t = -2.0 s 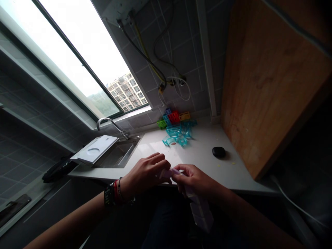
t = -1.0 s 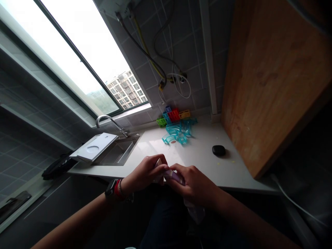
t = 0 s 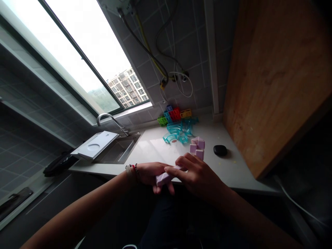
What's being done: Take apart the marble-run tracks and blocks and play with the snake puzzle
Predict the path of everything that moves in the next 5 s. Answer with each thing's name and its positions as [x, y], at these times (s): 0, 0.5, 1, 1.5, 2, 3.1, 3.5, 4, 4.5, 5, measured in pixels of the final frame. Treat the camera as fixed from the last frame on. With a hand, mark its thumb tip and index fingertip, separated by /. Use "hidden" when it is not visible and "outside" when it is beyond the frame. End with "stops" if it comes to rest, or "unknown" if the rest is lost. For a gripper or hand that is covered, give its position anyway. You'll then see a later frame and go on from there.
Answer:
lilac snake puzzle: [181, 167] [177, 154] [176, 157] [175, 160] [173, 171] [188, 201] [182, 189] [172, 164] [176, 160] [167, 149]
left hand: [175, 174]/[178, 178] [162, 154]/[172, 157] [167, 162]/[172, 165] [166, 158]/[167, 169] [169, 178]/[164, 170] [160, 171]/[170, 167] [157, 163]/[166, 159] [164, 172]/[167, 159] [177, 161]/[176, 160] [168, 151]/[171, 147]
right hand: [178, 172]/[165, 170] [182, 159]/[177, 148] [181, 163]/[175, 152] [184, 162]/[174, 155] [170, 181]/[169, 175] [171, 167]/[169, 194] [171, 168]/[166, 185] [177, 178]/[177, 174] [178, 172]/[179, 160] [173, 149]/[176, 146]

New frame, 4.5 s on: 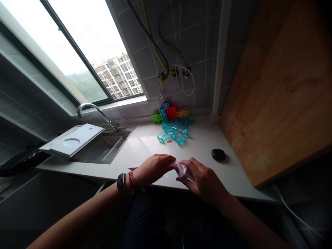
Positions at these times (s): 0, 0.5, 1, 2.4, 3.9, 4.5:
lilac snake puzzle: [176, 167] [166, 153] [162, 142] [156, 141] [149, 146] [151, 146]
left hand: [177, 168]/[176, 166] [168, 156]/[170, 152] [161, 144]/[161, 138] [165, 140]/[168, 139] [168, 143]/[166, 137] [166, 143]/[163, 137]
right hand: [178, 181]/[179, 166] [175, 155]/[176, 150] [166, 141]/[167, 143] [170, 147]/[176, 136] [168, 150]/[174, 137] [166, 150]/[173, 137]

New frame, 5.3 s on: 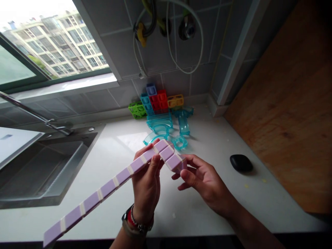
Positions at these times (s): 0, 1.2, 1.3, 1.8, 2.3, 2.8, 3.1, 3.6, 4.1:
lilac snake puzzle: [132, 169] [142, 182] [143, 183] [143, 178] [153, 167] [153, 167] [141, 161] [156, 159] [157, 156]
left hand: [156, 155]/[152, 147] [175, 169]/[168, 156] [176, 170]/[169, 157] [172, 165]/[164, 154] [174, 169]/[172, 159] [178, 191]/[177, 166] [175, 166]/[168, 156] [176, 171]/[174, 159] [186, 181]/[173, 160]
right hand: [181, 171]/[175, 159] [186, 170]/[173, 160] [184, 169]/[174, 164] [177, 175]/[181, 151] [195, 169]/[181, 185] [196, 177]/[187, 216] [208, 152]/[186, 160] [196, 190]/[199, 167] [194, 191]/[194, 165]

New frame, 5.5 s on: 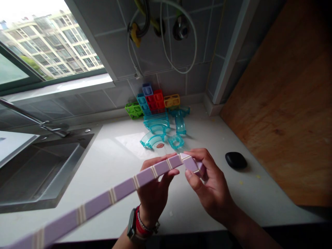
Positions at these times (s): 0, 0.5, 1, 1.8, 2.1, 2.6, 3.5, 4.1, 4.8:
lilac snake puzzle: [130, 186] [154, 156] [150, 159] [122, 184] [137, 196] [118, 181] [148, 201] [148, 206] [123, 196]
left hand: [175, 169]/[166, 159] [165, 160]/[168, 158] [176, 173]/[163, 160] [179, 168]/[165, 160] [182, 171]/[167, 167] [174, 169]/[159, 165] [180, 168]/[171, 170] [184, 177]/[177, 170] [191, 187]/[188, 174]
right hand: [189, 171]/[185, 157] [195, 183]/[189, 173] [188, 182]/[182, 161] [191, 170]/[189, 147] [193, 173]/[190, 156] [193, 181]/[192, 170] [186, 168]/[184, 158] [193, 165]/[191, 161] [202, 160]/[200, 175]

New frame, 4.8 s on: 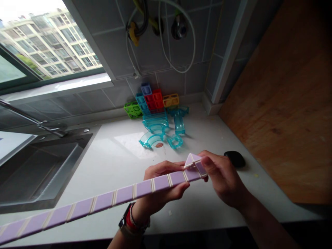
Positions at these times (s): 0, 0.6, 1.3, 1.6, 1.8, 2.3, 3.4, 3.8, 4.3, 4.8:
lilac snake puzzle: [122, 196] [122, 196] [151, 215] [137, 180] [134, 179] [131, 195] [131, 207] [131, 201] [127, 202] [108, 187]
left hand: [190, 186]/[187, 173] [189, 181]/[180, 173] [193, 192]/[191, 180] [168, 176]/[167, 171] [170, 175]/[167, 169] [180, 174]/[174, 160] [187, 183]/[187, 168] [177, 169]/[174, 158] [180, 169]/[176, 157] [171, 166]/[169, 160]
right hand: [200, 159]/[198, 174] [193, 157]/[200, 168] [199, 149]/[210, 170] [202, 163]/[190, 152] [198, 170]/[191, 160] [187, 165]/[189, 161] [198, 149]/[188, 160] [187, 164]/[189, 161] [191, 162]/[190, 165] [192, 168]/[187, 165]

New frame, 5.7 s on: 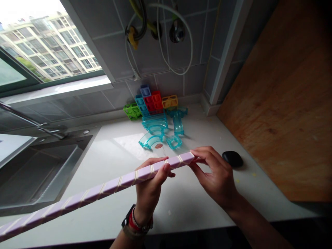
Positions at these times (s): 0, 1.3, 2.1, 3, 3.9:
lilac snake puzzle: [106, 188] [127, 170] [102, 189] [94, 170] [94, 170]
left hand: [166, 165]/[166, 161] [172, 162]/[168, 157] [96, 204]/[103, 190] [61, 191]/[65, 188] unknown
right hand: [190, 162]/[189, 155] [195, 159]/[194, 163] [180, 176]/[189, 183] [177, 178]/[180, 173] [181, 175]/[184, 182]

